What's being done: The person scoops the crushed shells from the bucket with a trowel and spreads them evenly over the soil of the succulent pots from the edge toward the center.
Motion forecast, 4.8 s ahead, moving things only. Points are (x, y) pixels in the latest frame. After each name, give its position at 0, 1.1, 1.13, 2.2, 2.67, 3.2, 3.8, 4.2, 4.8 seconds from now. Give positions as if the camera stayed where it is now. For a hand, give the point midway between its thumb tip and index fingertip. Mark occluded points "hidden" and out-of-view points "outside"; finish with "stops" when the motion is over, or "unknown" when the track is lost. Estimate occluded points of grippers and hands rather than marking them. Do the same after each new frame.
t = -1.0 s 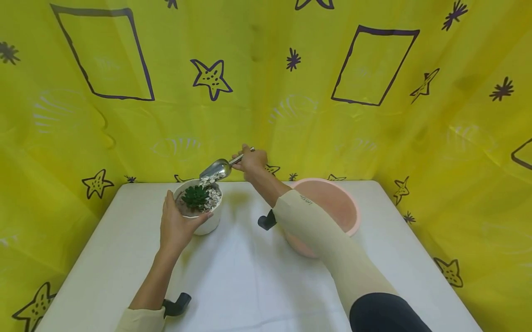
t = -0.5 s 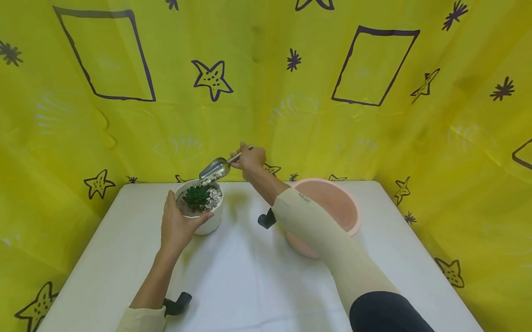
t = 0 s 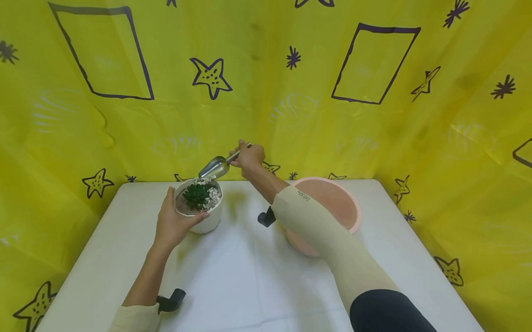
metal scoop trowel: (218, 167) (218, 165) (218, 165) (222, 156) (231, 154) (290, 155) (315, 182) (308, 191) (311, 200)
left hand: (191, 200) (188, 198) (188, 198) (187, 197) (187, 197) (187, 194) (237, 192) (277, 204) (300, 211)
right hand: (242, 143) (243, 141) (243, 141) (249, 133) (262, 127) (324, 124) (323, 156) (305, 181) (304, 192)

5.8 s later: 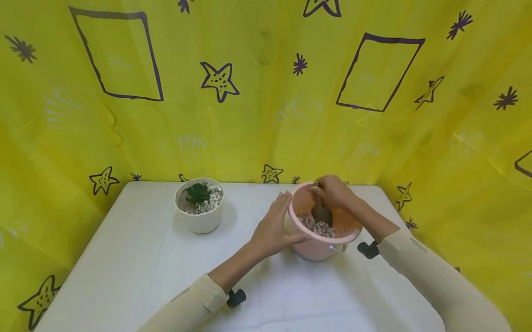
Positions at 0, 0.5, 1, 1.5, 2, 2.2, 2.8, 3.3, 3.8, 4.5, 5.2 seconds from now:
metal scoop trowel: (321, 212) (329, 217) (329, 220) (320, 223) (316, 223) (315, 224) (313, 224) (312, 223) (312, 219) (313, 217) (316, 209)
right hand: (316, 193) (331, 195) (333, 198) (328, 200) (326, 202) (325, 202) (322, 203) (324, 200) (329, 197) (332, 194) (343, 188)

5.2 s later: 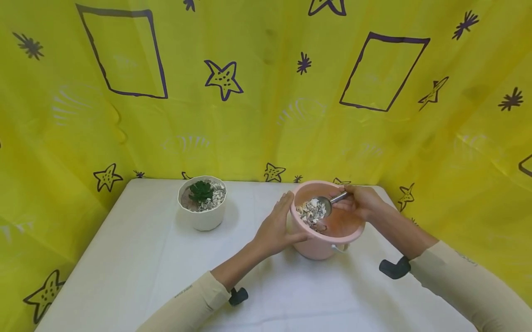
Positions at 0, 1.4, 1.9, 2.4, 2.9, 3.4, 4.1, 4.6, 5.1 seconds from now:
metal scoop trowel: (318, 208) (329, 197) (336, 195) (336, 194) (334, 197) (334, 194) (334, 196) (335, 195) (334, 191)
right hand: (345, 188) (360, 184) (366, 186) (366, 185) (363, 188) (363, 186) (365, 188) (365, 187) (364, 182)

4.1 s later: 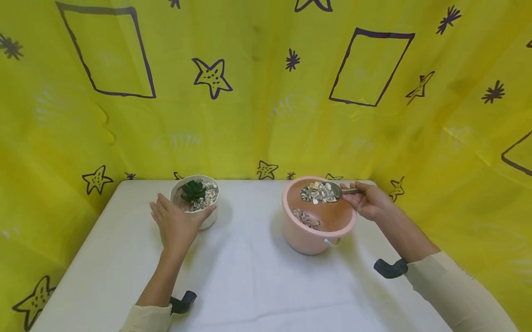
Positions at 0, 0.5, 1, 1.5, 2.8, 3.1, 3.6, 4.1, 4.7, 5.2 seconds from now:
metal scoop trowel: (326, 192) (326, 191) (325, 187) (311, 177) (263, 166) (259, 166) (253, 164) (249, 166) (247, 168) (246, 169)
white pot with succulent: (196, 201) (196, 202) (199, 201) (205, 202) (206, 202) stops
left hand: (189, 201) (192, 202) (194, 201) (196, 199) (203, 198) stops
right hand: (356, 183) (356, 182) (355, 177) (343, 168) (295, 154) (291, 153) (286, 151) (280, 150) (277, 149) (274, 149)

